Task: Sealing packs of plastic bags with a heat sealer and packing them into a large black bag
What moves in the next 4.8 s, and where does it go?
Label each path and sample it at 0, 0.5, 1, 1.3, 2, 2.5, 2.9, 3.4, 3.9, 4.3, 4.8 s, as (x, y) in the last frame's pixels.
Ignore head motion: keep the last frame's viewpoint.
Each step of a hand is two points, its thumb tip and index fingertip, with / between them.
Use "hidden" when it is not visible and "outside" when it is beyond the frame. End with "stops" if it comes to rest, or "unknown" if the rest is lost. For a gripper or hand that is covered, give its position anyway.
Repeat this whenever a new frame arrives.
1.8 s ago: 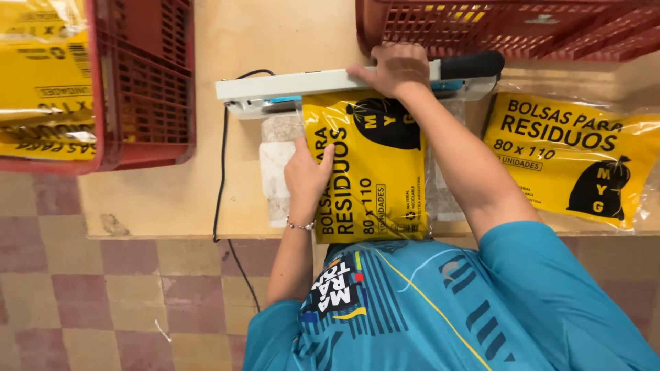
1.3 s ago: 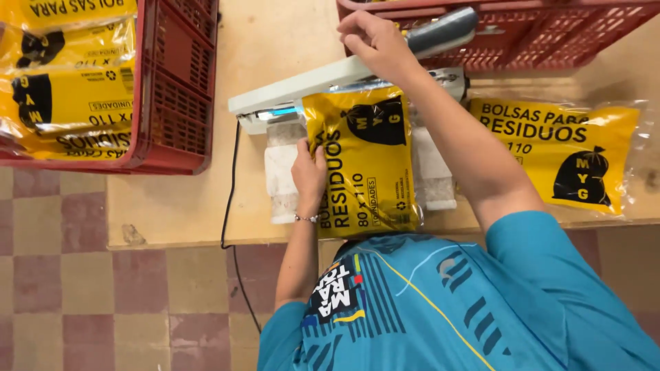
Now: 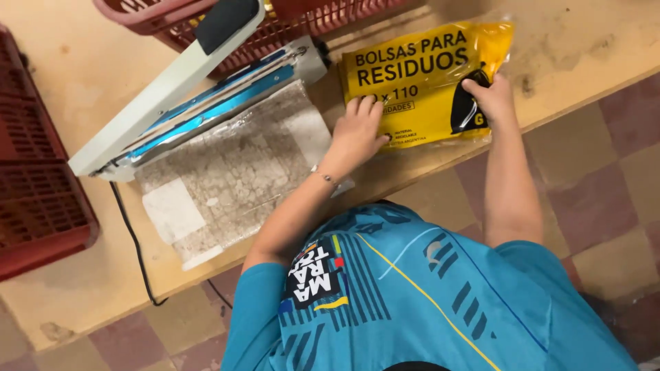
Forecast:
yellow pack of trash bags: outside outside outside outside outside outside (110, 265) (259, 203) (252, 187) (245, 176) (225, 185)
left hand: (387, 140)/(379, 107) (383, 153)/(381, 100) (328, 193)/(336, 161) outside outside outside (32, 301)/(14, 327) (194, 199)/(203, 196) (165, 163)/(173, 162) (160, 154)/(161, 153) (153, 144)/(159, 153)
right hand: (464, 82)/(471, 77) (394, 109)/(421, 56) (413, 94)/(437, 69) (343, 125)/(345, 121) (250, 168)/(251, 168) outside (179, 217)/(168, 203) (292, 172)/(298, 164) (273, 95)/(283, 104) (269, 72)/(268, 71) (192, 96)/(195, 101)

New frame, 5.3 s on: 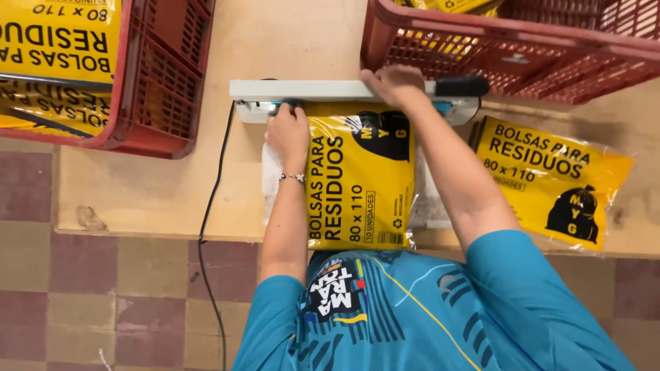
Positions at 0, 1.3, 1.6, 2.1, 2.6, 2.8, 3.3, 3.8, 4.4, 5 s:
white heat sealer arm with black handle: (359, 90) (358, 99) (357, 97) (379, 80) (375, 76) stops
yellow pack of trash bags: (360, 173) (359, 173) (359, 177) (362, 174) (419, 217) (480, 204) (564, 184) (543, 182) (538, 189) (538, 189)
yellow pack of trash bags: (57, 39) (57, 39) (57, 39) (57, 39) (57, 39) (57, 39) (57, 39) (57, 39) (40, 41) outside
left hand: (295, 110)/(295, 118) (325, 148)/(310, 155) (326, 148)/(309, 156) (323, 154)/(316, 158) (408, 193)/(408, 185) (435, 186)/(438, 147) (501, 175)/(495, 168) (469, 173)/(483, 151) (32, 42)/(14, 64) outside
right hand: (360, 71)/(384, 97) (358, 87)/(376, 90) (358, 81)/(375, 89) (389, 56)/(378, 52) (432, 206)/(438, 195) (516, 218)/(521, 214) (618, 185)/(622, 180) (571, 181)/(603, 183) (362, 160)/(367, 154) (338, 162)/(339, 159)

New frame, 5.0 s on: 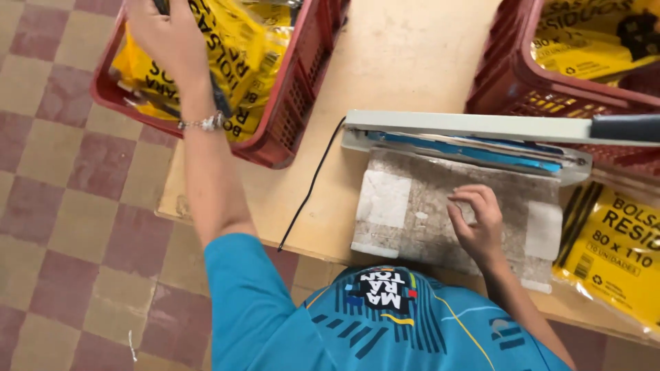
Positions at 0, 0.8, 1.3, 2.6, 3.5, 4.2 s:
white heat sealer arm with black handle: (510, 126) (510, 126) (510, 126) (495, 129) (462, 145) (458, 146)
yellow pack of trash bags: (214, 49) (450, 224) (444, 219) (441, 216) (441, 225) (440, 224)
left hand: outside (405, 191)/(407, 189) (406, 156)/(395, 167) (390, 154)/(386, 144) (413, 192)/(393, 185) (426, 196)/(407, 193)
right hand: (451, 202)/(452, 199) (487, 207)/(490, 199) (525, 167)/(519, 172) (481, 109)/(490, 117) (461, 134)/(473, 140) (462, 130)/(473, 140)

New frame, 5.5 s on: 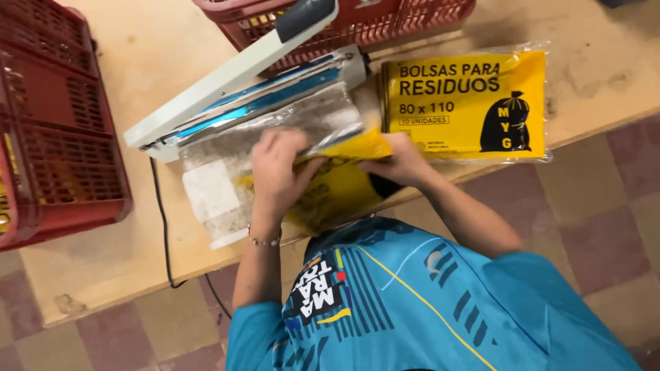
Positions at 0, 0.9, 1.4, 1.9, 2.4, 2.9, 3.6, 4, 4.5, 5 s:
yellow pack of trash bags: (466, 106) (470, 98) (452, 108) stops
yellow pack of trash bags: (330, 183) (474, 92) (452, 108) stops
yellow pack of trash bags: hidden hidden hidden outside outside outside outside (223, 163) (289, 174) (289, 168)
left hand: (324, 158)/(309, 142) (400, 120)/(394, 95) outside outside outside outside outside (192, 188)/(162, 167) (226, 142)/(217, 149) (211, 141)/(213, 146)
right hand: (359, 167)/(365, 155) (511, 82)/(564, 64) (303, 152)/(300, 143) (280, 154)/(277, 148) (279, 156)/(277, 154) (274, 171)/(272, 167) (189, 167)/(180, 120) (264, 160)/(268, 151) (308, 119)/(320, 106) (318, 83)/(316, 85)

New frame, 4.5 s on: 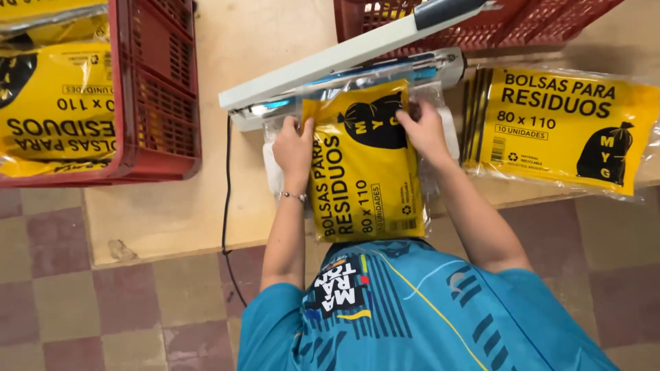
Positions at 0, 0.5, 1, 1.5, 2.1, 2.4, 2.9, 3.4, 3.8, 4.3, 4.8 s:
white heat sealer arm with black handle: (356, 49) (356, 49) (356, 49) (349, 47) (345, 77) (345, 76) (346, 78) (347, 78) (348, 75) (364, 63) (364, 63)
yellow pack of trash bags: (364, 163) (362, 157) (362, 153) (362, 153) (362, 160) (362, 160) (362, 157) (362, 159) (366, 161) (368, 164) (446, 186)
left hand: (311, 120)/(299, 126) (293, 117)/(293, 122) (288, 106)/(286, 116) (289, 103)/(286, 116) (294, 111)/(293, 122) (302, 128)/(299, 138) (321, 130)/(306, 140) (324, 133)/(307, 140) (326, 132)/(309, 129) (321, 142)/(318, 137) (405, 184)/(399, 181)
right hand: (395, 112)/(408, 102) (410, 79)/(407, 81) (405, 67)/(394, 66) (345, 35)/(353, 43) (334, 64)/(360, 72) (336, 67)/(355, 71) (339, 69)/(359, 72) (338, 71)/(360, 73) (338, 64)/(364, 71) (337, 78)/(344, 73) (476, 142)/(492, 151)

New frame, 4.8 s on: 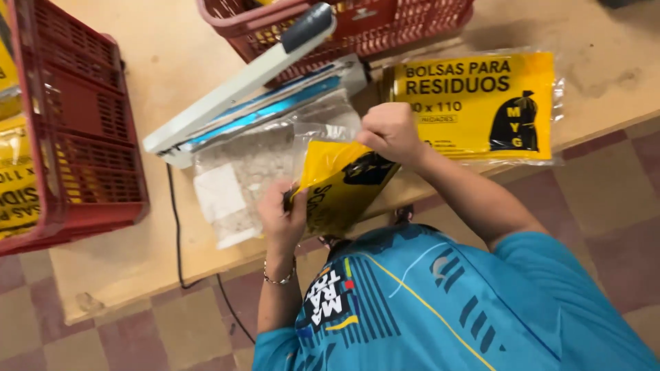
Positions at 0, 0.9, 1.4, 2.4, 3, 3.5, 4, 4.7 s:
yellow pack of trash bags: (340, 183) (484, 96) (472, 93) (467, 92) (451, 105) (487, 96) (524, 79) (600, 57)
left hand: (305, 188)/(297, 187) (414, 117)/(407, 127) (414, 115)/(396, 114) (410, 117)/(386, 118) (414, 122)/(388, 124) (450, 114)/(424, 113) (493, 104)/(471, 103) outside
right hand: (350, 137)/(376, 142) (533, 86)/(536, 79) (511, 98)/(523, 86) (502, 96)/(514, 80) (477, 90)/(494, 110) (535, 91)/(539, 94) (604, 65)/(587, 75) outside

